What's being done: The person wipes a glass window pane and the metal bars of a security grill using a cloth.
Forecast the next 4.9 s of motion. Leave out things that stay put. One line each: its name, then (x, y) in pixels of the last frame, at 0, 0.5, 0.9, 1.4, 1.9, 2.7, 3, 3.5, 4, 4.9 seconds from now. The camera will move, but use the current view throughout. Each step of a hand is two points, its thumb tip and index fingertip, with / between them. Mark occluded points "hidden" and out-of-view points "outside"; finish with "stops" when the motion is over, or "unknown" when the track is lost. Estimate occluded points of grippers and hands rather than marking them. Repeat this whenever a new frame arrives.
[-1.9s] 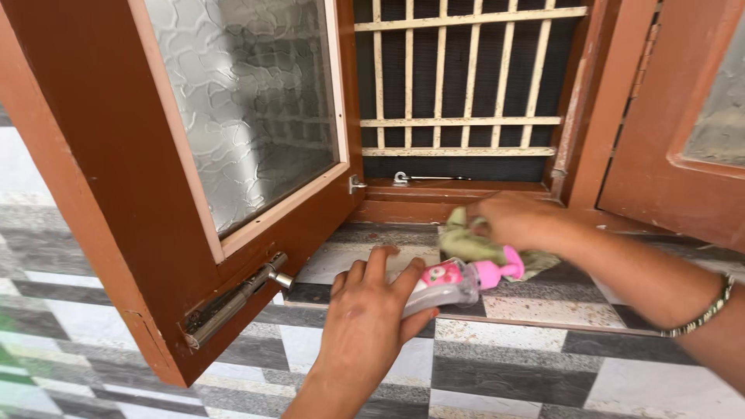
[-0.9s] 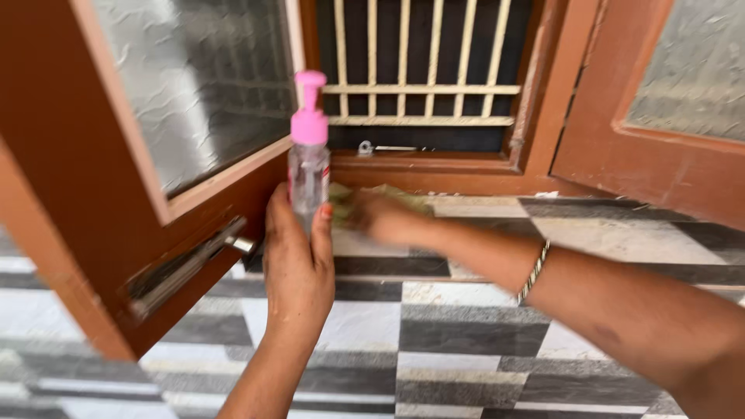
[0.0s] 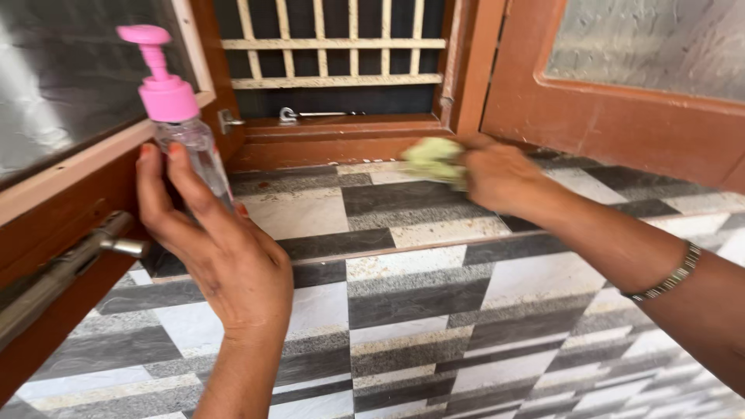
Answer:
clear bottle with pink pump: (186, 140) (50, 47) (50, 47) hidden hidden hidden hidden hidden hidden hidden
light green cloth: (438, 162) (425, 162) outside outside hidden outside outside outside outside hidden
left hand: (225, 213)/(172, 158) (253, 97)/outside outside unknown
right hand: (463, 188)/(439, 169) (450, 132)/(408, 127) outside outside unknown

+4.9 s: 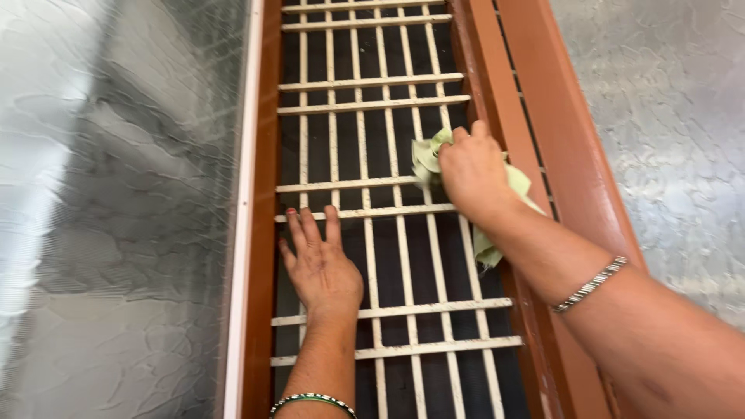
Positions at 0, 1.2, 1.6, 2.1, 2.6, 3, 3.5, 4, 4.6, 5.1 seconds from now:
light green cloth: (433, 163) (377, 205) (307, 204) (325, 212) (421, 216) (440, 198) (433, 193) (330, 215) (361, 236) (389, 233)
left hand: (333, 261)/(327, 207) (335, 261)/(323, 213) (339, 257)/(321, 224) (337, 260)/(322, 217) (334, 263)/(309, 207) (332, 257)/(308, 205) (330, 268)/(308, 211) (333, 263)/(308, 218) (349, 274)/(289, 234) (342, 276)/(292, 237)
right hand: (465, 172)/(461, 164) (385, 193)/(368, 184) (327, 216)/(302, 197) (348, 211)/(320, 195) (450, 207)/(429, 195) (464, 228)/(451, 208) (452, 221)/(436, 204) (362, 223)/(323, 200) (369, 215)/(346, 208) (412, 228)/(390, 217)

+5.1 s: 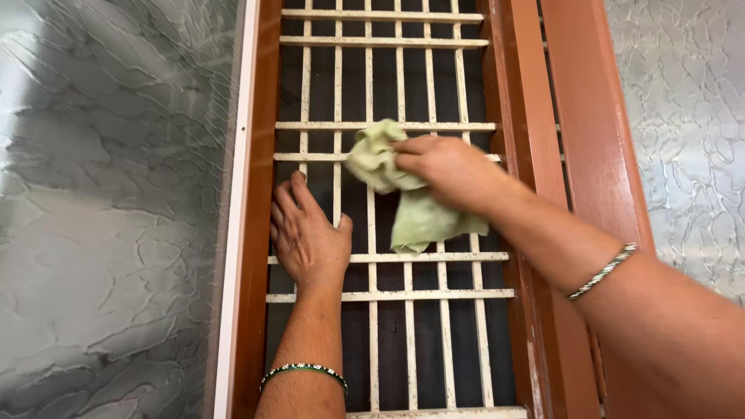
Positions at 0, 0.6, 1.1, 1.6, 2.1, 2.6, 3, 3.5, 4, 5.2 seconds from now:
light green cloth: (398, 180) (464, 173) (469, 230) (491, 228) (478, 221) (464, 247) (458, 262) (473, 245) (478, 219) (460, 299)
left hand: (344, 220)/(296, 174) (342, 225)/(296, 179) (339, 225)/(294, 177) (341, 228)/(297, 181) (341, 227)/(299, 179) (341, 225)/(297, 177) (340, 227)/(296, 178) (340, 227)/(295, 177) (340, 229)/(295, 179) (405, 247)/(400, 236)
right hand: (423, 178)/(401, 164) (482, 165)/(472, 158) (493, 189)/(482, 184) (502, 208)/(491, 199) (508, 233)/(490, 225) (486, 236)/(474, 223) (486, 256)/(464, 239) (494, 254)/(490, 245) (492, 246)/(492, 251) (446, 241)/(440, 251)

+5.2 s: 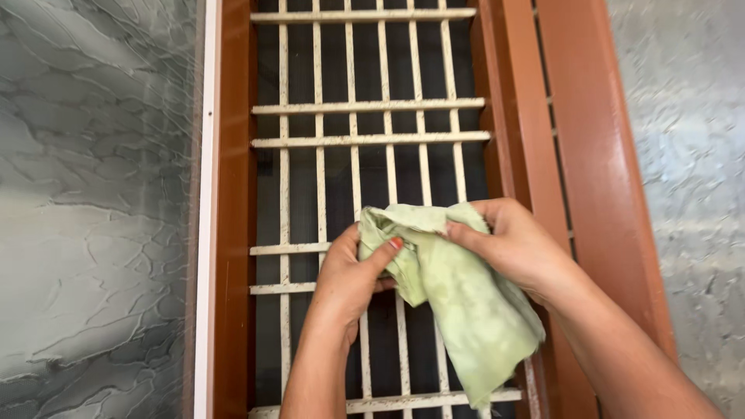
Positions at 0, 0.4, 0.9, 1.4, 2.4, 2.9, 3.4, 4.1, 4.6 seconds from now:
light green cloth: (460, 285) (472, 290) (463, 323) (420, 310) (408, 163) (389, 199) (408, 188) (435, 171) (435, 171)
left hand: (399, 235)/(395, 223) (423, 256)/(430, 268) (434, 259)/(440, 246) (434, 251)/(411, 237) (432, 163)/(450, 118) (440, 191)/(442, 183) unknown
right hand: (443, 225)/(437, 237) (482, 218)/(464, 222) (479, 231)/(496, 220) (451, 273)/(425, 218) (491, 217)/(500, 176) (487, 233)/(486, 210) (494, 235)/(491, 215) (493, 229)/(500, 185) (497, 223)/(496, 185)

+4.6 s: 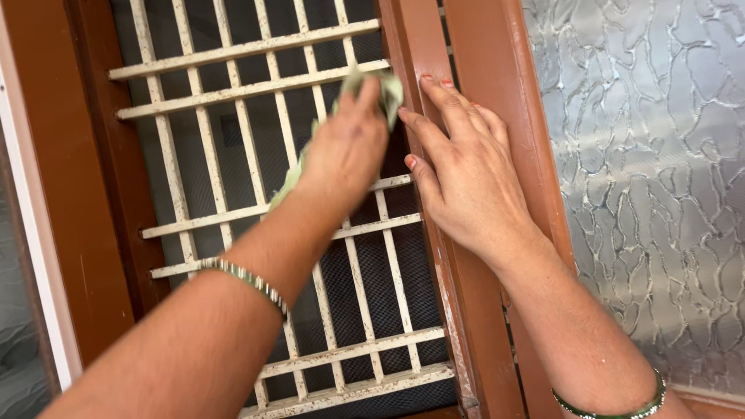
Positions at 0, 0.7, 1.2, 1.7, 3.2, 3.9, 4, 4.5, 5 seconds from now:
light green cloth: (355, 105) (370, 92) (363, 91) (389, 170) (413, 126) (427, 121) (405, 72) (379, 120) (382, 128)
left hand: (360, 133)/(360, 128) (368, 111)/(363, 101) (383, 107)/(385, 100) (377, 100)/(381, 78) (421, 143)/(435, 100) (433, 143)/(445, 94) (410, 97)/(412, 35) (425, 154)/(406, 109) (413, 160)/(407, 121)
right hand: (413, 158)/(407, 111) (417, 158)/(407, 125) (421, 160)/(414, 127) (420, 158)/(414, 143) (453, 122)/(439, 123) (465, 114)/(450, 115) (464, 115)/(447, 116) (454, 113)/(439, 115) (453, 116)/(437, 118)

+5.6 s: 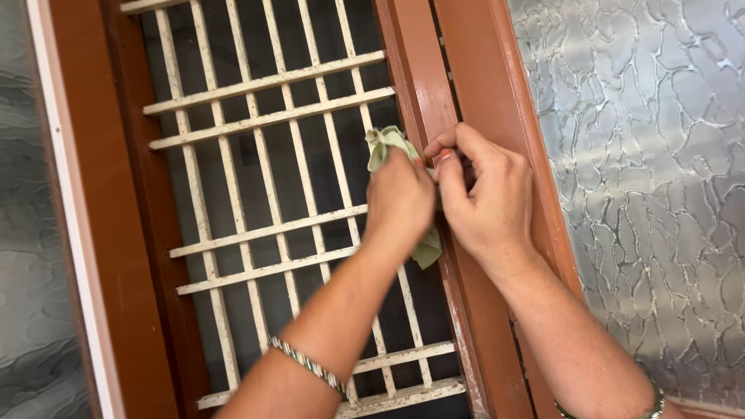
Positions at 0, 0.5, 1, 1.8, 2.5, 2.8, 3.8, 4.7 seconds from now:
light green cloth: (398, 169) (401, 207) (372, 147) (375, 168) (376, 144) (376, 165) (361, 166) (369, 166)
left hand: (420, 159)/(409, 163) (396, 163)/(393, 160) (377, 165)/(383, 147) (383, 197)/(388, 180) (370, 179)/(372, 140) (386, 215)/(355, 142) (325, 228)/(295, 196) (334, 238)/(307, 210)
right hand: (452, 150)/(438, 151) (444, 157)/(431, 151) (435, 156)/(422, 156) (437, 158)/(423, 159) (428, 143)/(417, 141) (375, 171)/(386, 130) (395, 165)/(361, 151) (385, 176)/(385, 173)

